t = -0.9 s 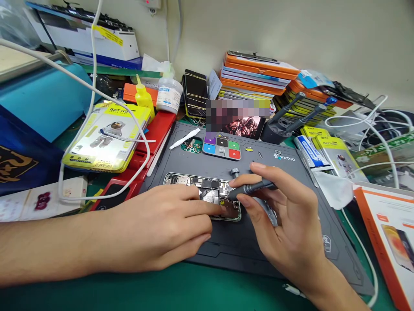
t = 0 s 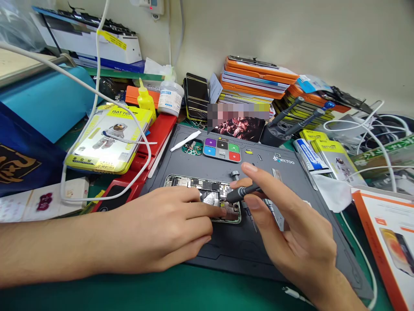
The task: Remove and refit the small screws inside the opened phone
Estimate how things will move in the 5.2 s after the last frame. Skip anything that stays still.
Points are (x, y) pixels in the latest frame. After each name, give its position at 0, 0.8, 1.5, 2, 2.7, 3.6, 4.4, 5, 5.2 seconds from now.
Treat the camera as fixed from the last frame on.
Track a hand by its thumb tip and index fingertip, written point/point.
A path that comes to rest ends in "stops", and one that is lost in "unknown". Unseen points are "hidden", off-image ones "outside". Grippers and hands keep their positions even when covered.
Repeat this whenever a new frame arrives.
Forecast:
gray precision screwdriver: (241, 193) (243, 193) (243, 195) (243, 196) (268, 190) (264, 186) (262, 182) stops
left hand: (209, 237)/(205, 239) (212, 238)/(213, 237) (212, 226)/(213, 233) (212, 213)/(212, 218) (213, 211)/(216, 217) (212, 208)/(219, 215) (215, 207)/(222, 213) (217, 203)/(215, 209) (216, 200)/(217, 209)
right hand: (248, 200)/(246, 166) (259, 198)/(245, 168) (260, 200)/(245, 173) (241, 202)/(242, 174) (269, 196)/(294, 153) (268, 189)/(282, 149) (270, 180)/(279, 147) stops

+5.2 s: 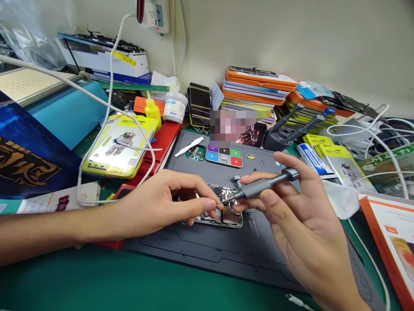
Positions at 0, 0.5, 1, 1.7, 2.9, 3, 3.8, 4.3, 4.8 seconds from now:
gray precision screwdriver: (261, 187) (255, 185) (255, 185) (254, 188) (252, 189) (253, 189) (259, 188) (273, 184) (262, 194)
left hand: (217, 203)/(218, 213) (217, 204)/(220, 209) (215, 204)/(221, 211) (217, 207)/(218, 212) (219, 209)/(225, 217) (219, 211)/(225, 221) (216, 208)/(223, 214) (214, 191)/(216, 210) (215, 187)/(212, 209)
right hand: (268, 186)/(276, 155) (262, 183)/(266, 156) (261, 184)/(265, 156) (259, 183)/(264, 160) (260, 182)/(260, 159) (260, 182)/(260, 159) (268, 179)/(267, 157) (289, 172)/(288, 149) (261, 196)/(279, 165)

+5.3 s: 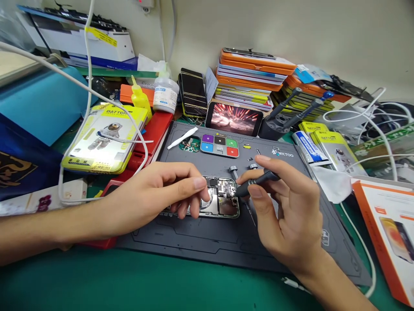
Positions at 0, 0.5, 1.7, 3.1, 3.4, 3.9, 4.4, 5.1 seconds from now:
left hand: (210, 180)/(207, 203) (211, 180)/(207, 203) (213, 182)/(203, 207) (214, 185)/(200, 210) stops
right hand: (248, 190)/(260, 156) (258, 188)/(250, 156) (260, 189)/(255, 159) (258, 191)/(247, 161) (257, 190)/(247, 161) (257, 190)/(245, 163) (258, 191)/(246, 165) (251, 188)/(244, 162)

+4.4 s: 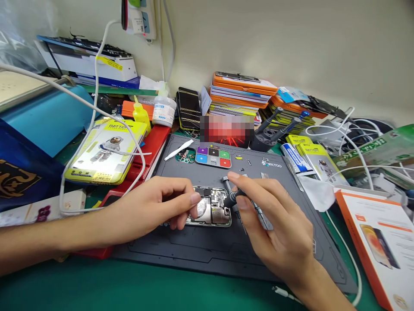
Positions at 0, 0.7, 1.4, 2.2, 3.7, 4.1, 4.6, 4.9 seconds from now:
gray precision screwdriver: (234, 197) (236, 194) (235, 194) (246, 198) (237, 192) (234, 193) stops
left hand: (204, 192)/(191, 218) (205, 195)/(191, 218) (207, 216)/(201, 224) (204, 224)/(212, 224) (204, 219)/(214, 222) (205, 221)/(216, 222) (205, 226)/(214, 226) (204, 229)/(214, 227)
right hand: (245, 199)/(232, 176) (239, 197)/(231, 174) (233, 199)/(231, 171) (249, 197)/(256, 160) (245, 187)/(244, 158) (243, 187)/(244, 158) (243, 187)/(241, 159) (242, 184)/(239, 157)

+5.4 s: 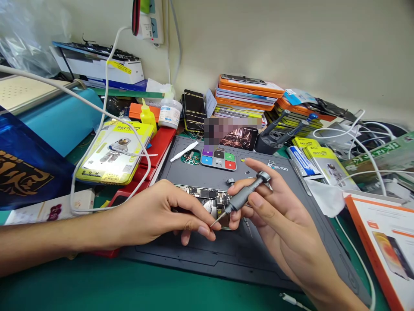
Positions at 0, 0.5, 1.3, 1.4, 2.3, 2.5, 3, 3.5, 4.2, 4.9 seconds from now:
gray precision screwdriver: (242, 197) (255, 192) (256, 196) (256, 196) (242, 201) (238, 203) (235, 202) (236, 203) (256, 194) (245, 198)
left hand: (212, 229)/(220, 231) (209, 192)/(208, 213) (207, 186)/(180, 209) (205, 186)/(179, 210) (204, 187)/(179, 211) (205, 187)/(181, 211) (206, 189)/(180, 212) (205, 187)/(180, 211) (209, 225)/(216, 229) (208, 224)/(219, 228)
right hand: (251, 189)/(248, 160) (266, 183)/(267, 156) (255, 195)/(274, 162) (254, 198)/(271, 165) (239, 209)/(246, 175) (238, 211)/(240, 175) (246, 205)/(240, 170) (242, 208)/(236, 173) (265, 193)/(276, 160) (251, 199)/(261, 168)

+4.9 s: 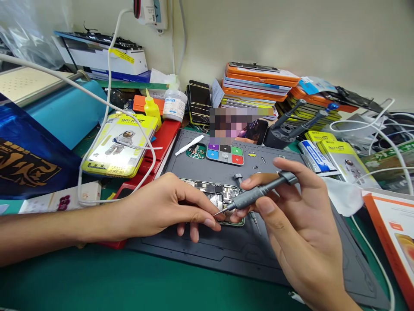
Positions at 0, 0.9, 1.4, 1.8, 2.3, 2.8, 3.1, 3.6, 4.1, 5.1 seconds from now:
gray precision screwdriver: (256, 194) (252, 193) (255, 193) (283, 195) (255, 193) (252, 197) (249, 200) (251, 201) (249, 201) (246, 200)
left hand: (215, 220)/(226, 224) (219, 223)/(229, 227) (219, 226)/(234, 222) (216, 193)/(218, 205) (217, 189)/(212, 205) (218, 192)/(212, 207) (217, 193)/(212, 208) (218, 193)/(214, 208) (218, 193)/(213, 209) (191, 145)/(203, 171)
right hand: (262, 195)/(275, 162) (263, 188)/(268, 158) (269, 181)/(272, 154) (282, 196)/(330, 158) (253, 200)/(268, 164) (251, 205)/(261, 169) (248, 207)/(260, 171) (262, 204)/(260, 173) (261, 208)/(253, 177) (253, 202)/(248, 172)

